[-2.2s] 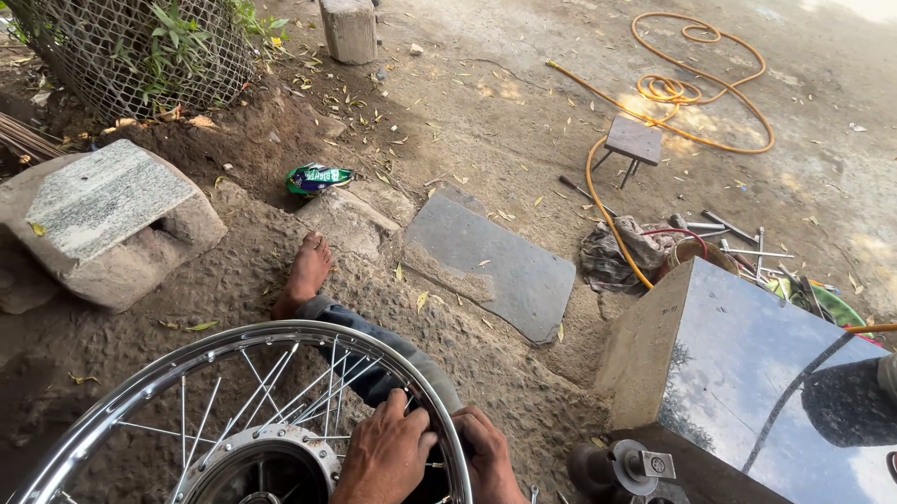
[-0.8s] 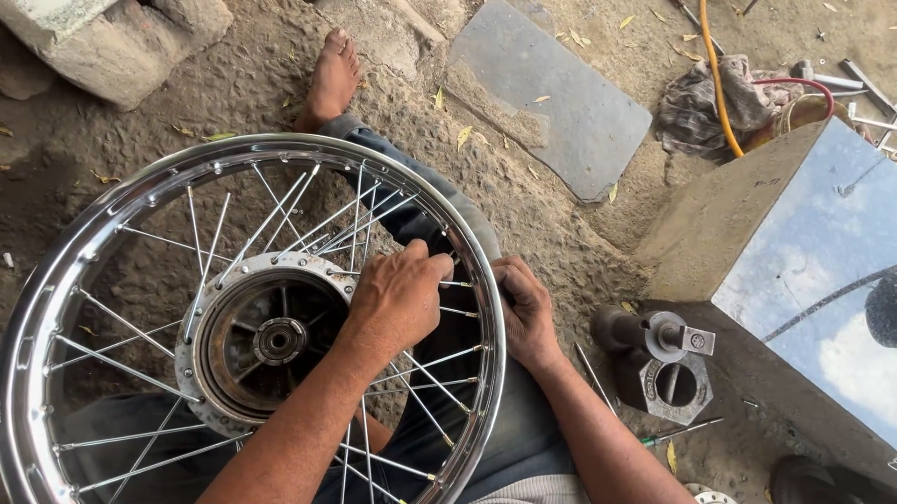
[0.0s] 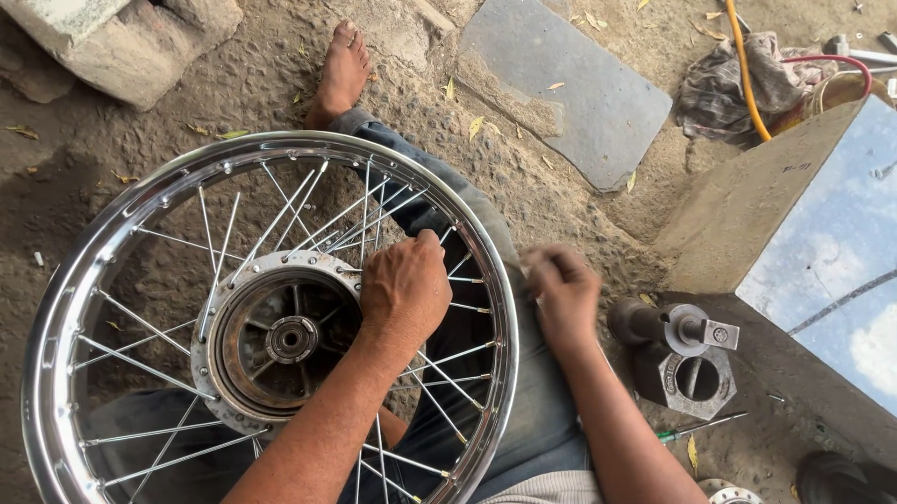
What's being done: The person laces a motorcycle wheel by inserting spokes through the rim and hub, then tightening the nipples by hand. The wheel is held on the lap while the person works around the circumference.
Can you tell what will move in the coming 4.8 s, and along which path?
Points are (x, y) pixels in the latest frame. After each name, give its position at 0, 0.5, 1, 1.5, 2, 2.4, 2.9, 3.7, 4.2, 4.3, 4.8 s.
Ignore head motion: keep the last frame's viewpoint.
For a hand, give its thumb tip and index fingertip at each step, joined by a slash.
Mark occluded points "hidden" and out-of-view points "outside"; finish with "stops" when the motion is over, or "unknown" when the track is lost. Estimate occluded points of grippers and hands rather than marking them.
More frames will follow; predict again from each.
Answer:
left hand: (434, 260)/(431, 264) (438, 264)/(436, 267) (439, 262)/(438, 263) (445, 257)/(443, 261) (445, 253)/(443, 259) (446, 255)/(442, 255) (445, 254)/(442, 256) (445, 254)/(442, 256) (454, 250)/(443, 241) (456, 243)/(442, 234) (448, 256)/(442, 252)
right hand: (534, 267)/(531, 265) (555, 320)/(525, 317) (548, 257)/(545, 255) (473, 219)/(464, 217) stops

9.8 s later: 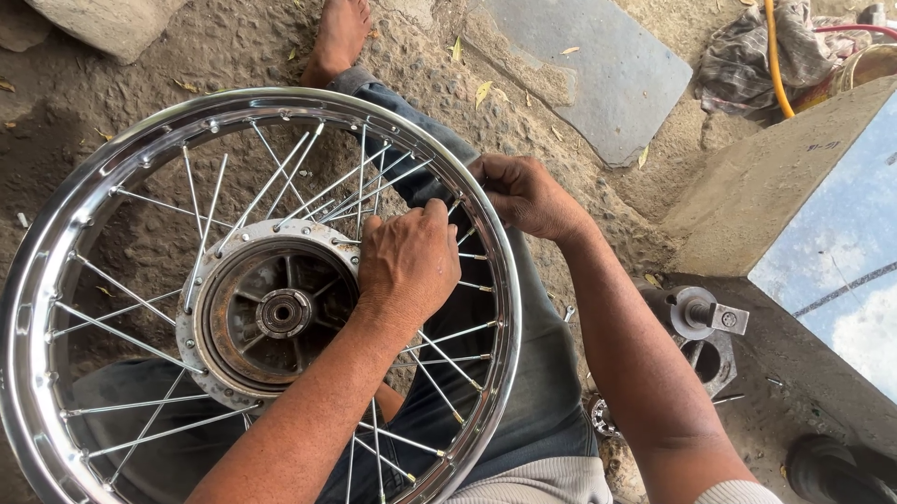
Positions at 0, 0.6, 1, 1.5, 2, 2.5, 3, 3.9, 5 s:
chrome spoked motorcycle wheel: (273, 311) (275, 312) (275, 311) (275, 311) (276, 308) (285, 310) (305, 302) (281, 315) (282, 314)
left hand: (454, 233)/(439, 234) (454, 233)/(440, 234) (454, 232)/(441, 232) (454, 233)/(441, 233) (452, 231)/(440, 229) (293, 243)/(283, 228) (124, 441)/(118, 484) (359, 264)/(357, 216) (377, 240)/(391, 224)
right hand: (469, 195)/(459, 188) (469, 196)/(460, 190) (469, 194)/(462, 191) (470, 195)/(461, 191) (470, 193)/(460, 192) (446, 182)/(464, 184) (468, 183)/(479, 203) (491, 282)/(496, 298) (493, 285)/(495, 297)

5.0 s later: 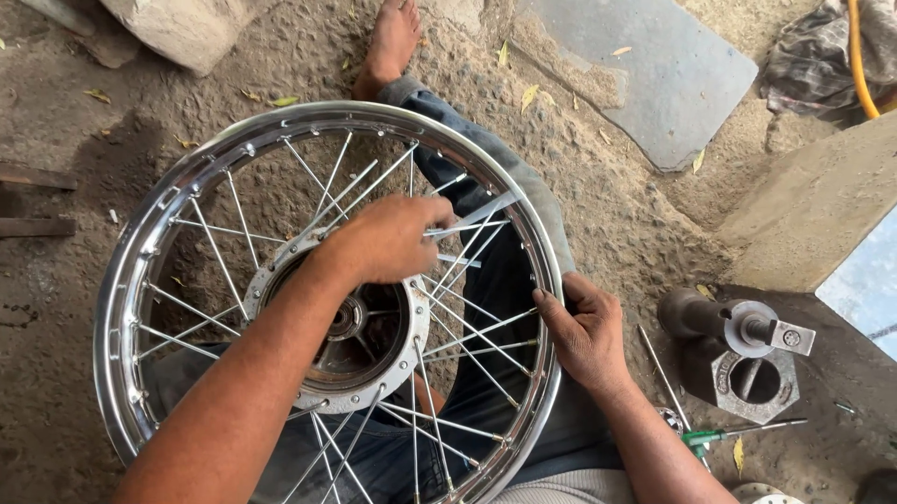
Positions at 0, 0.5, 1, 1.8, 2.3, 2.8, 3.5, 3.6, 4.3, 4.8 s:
left hand: (426, 246)/(439, 231) (436, 211)/(462, 204) (415, 135)/(390, 83) (490, 290)/(476, 281) (488, 287)/(463, 286) (524, 281)/(494, 283) (486, 270)/(480, 266) (491, 274)/(483, 262) (504, 281)/(481, 264) (503, 282)/(483, 267)
right hand: (537, 294)/(540, 305) (537, 295)/(539, 303) (535, 295)/(541, 305) (537, 295)/(549, 314) (615, 276)/(619, 271) (595, 286)/(603, 283) (577, 264)/(565, 259) (571, 266)/(563, 258) (552, 273)/(551, 268) (548, 276)/(551, 271)

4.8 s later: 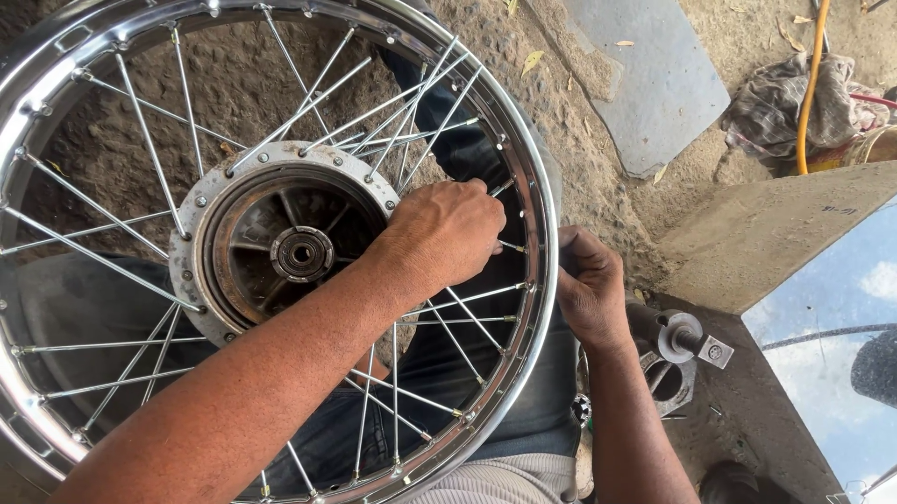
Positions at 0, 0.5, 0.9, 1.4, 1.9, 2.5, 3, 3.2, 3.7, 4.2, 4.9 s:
left hand: (491, 254)/(470, 234) (483, 250)/(470, 233) (488, 251)/(470, 234) (490, 248)/(479, 228) (495, 251)/(481, 229) (488, 258)/(483, 222) (481, 202)/(506, 175) (478, 188)/(493, 154) (482, 197)/(505, 178) (487, 174)/(499, 154) (493, 167)/(498, 147)

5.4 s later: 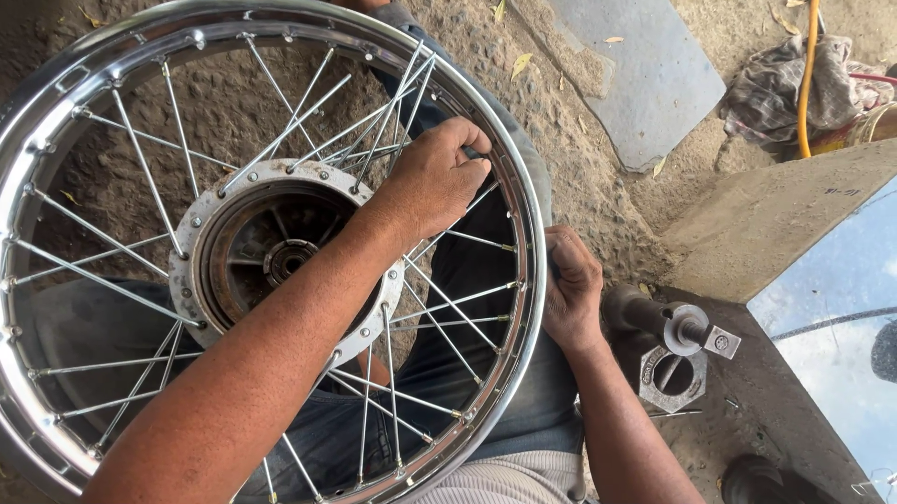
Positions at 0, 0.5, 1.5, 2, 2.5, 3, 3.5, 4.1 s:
chrome spoked motorcycle wheel: (280, 263) (276, 265) (278, 262) (291, 257) (344, 243) (372, 238) (317, 247) (313, 252)
left hand: (482, 168)/(482, 152) (495, 167)/(500, 144) (415, 221)/(416, 208) (465, 235)/(460, 226) (483, 268)/(490, 244) (488, 206)/(506, 162) (461, 266)/(477, 243) (499, 262)/(489, 259)
right hand: (521, 257)/(526, 253) (540, 231)/(550, 209) (530, 208)/(537, 187) (512, 245)/(524, 234) (555, 292)/(548, 294) (521, 306)/(536, 297) (530, 304)/(540, 306) (572, 275)/(569, 273)

